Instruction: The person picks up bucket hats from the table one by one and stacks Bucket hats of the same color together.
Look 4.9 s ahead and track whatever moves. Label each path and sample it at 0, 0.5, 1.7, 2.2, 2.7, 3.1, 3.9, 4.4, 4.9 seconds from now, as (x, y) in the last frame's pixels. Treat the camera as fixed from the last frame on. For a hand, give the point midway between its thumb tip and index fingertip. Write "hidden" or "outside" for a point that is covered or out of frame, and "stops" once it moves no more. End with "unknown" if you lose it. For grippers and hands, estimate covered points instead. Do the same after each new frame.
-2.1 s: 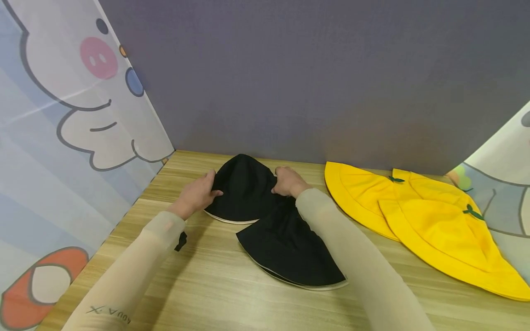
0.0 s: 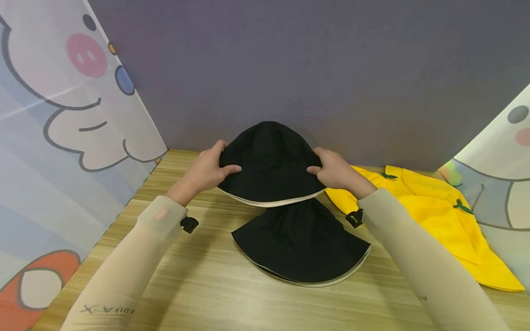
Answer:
black bucket hat with cream trim: (269, 165) (282, 178) (300, 218) (301, 230) stops
left hand: (233, 158) (246, 170) (264, 206) (268, 219) (268, 225) (269, 226) (268, 225) (282, 227) (307, 258)
right hand: (311, 160) (321, 179) (340, 218) (340, 231) (337, 235) (337, 240) (321, 248) (316, 254) (316, 255)

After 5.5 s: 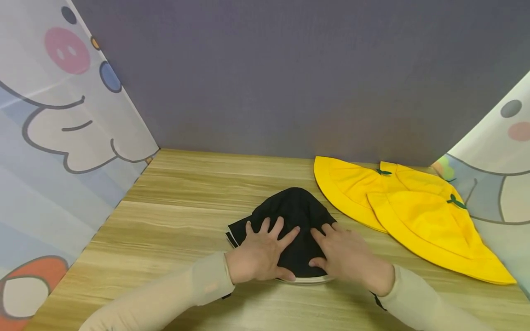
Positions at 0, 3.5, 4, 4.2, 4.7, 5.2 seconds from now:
black bucket hat with cream trim: (297, 234) (233, 193) (224, 187) (222, 187) stops
yellow bucket hat with green sprout: (436, 231) hidden hidden (431, 229) (419, 223) (401, 220)
left hand: (300, 258) (232, 207) (222, 201) (219, 200) (265, 200) (298, 211)

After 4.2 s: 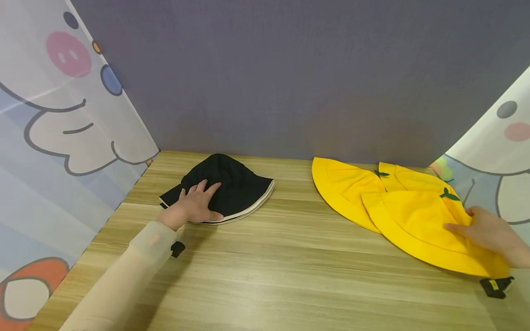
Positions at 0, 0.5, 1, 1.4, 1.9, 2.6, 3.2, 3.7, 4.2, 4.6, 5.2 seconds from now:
yellow bucket hat with green sprout: (429, 229) (416, 223) (398, 220) (371, 224) (344, 227) (312, 239) (302, 249) stops
left hand: (218, 201) (263, 201) (296, 211) (312, 213) (310, 215) (278, 220) (268, 230) (273, 246) (274, 251) stops
right hand: (469, 226) (461, 210) (434, 205) (398, 207) (371, 211) (336, 222) (326, 239) (327, 243) (328, 246) (336, 241) (372, 217)

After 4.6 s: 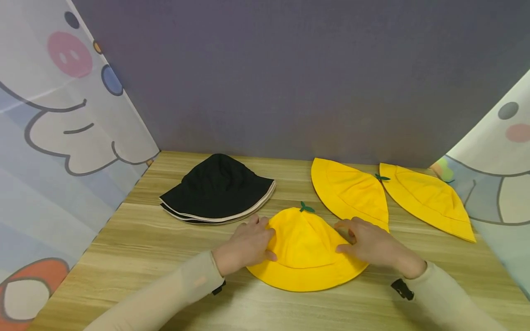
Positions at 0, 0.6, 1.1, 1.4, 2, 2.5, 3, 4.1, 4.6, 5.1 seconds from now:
yellow bucket hat with green sprout: (353, 193) (353, 193) (352, 193) (352, 194) (351, 195) (352, 196) (345, 196) (338, 188) (338, 188) (340, 178)
left hand: (274, 254) (276, 252) (277, 250) (277, 250) (277, 250) (276, 249) (283, 217) (301, 176) (305, 174) (303, 170)
right hand: (337, 242) (373, 218) (375, 219) (373, 222) (383, 212) (388, 207) (379, 202) (372, 194) (373, 193) (378, 186)

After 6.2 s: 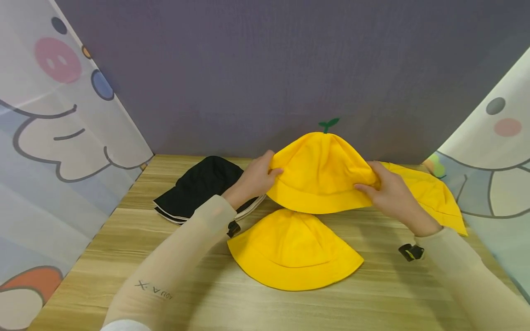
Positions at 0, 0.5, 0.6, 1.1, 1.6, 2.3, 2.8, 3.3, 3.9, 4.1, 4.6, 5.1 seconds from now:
yellow bucket hat with green sprout: (320, 173) (312, 187) (310, 190) (303, 208) (297, 224) (294, 242) (294, 246) (295, 247) (296, 246) stops
left hand: (280, 166) (272, 176) (270, 179) (259, 199) (253, 216) (249, 237) (253, 239) (254, 239) (254, 238) (258, 236) (268, 255) (268, 261)
right hand: (361, 177) (352, 185) (350, 188) (341, 206) (336, 219) (330, 235) (329, 240) (331, 241) stops

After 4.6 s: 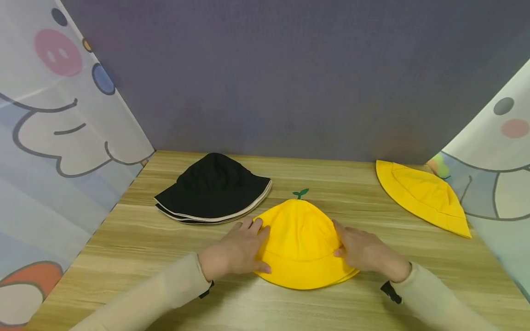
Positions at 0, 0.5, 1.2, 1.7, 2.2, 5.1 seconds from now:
right hand: (336, 240) (336, 240) (343, 241) (374, 208) (414, 188) unknown

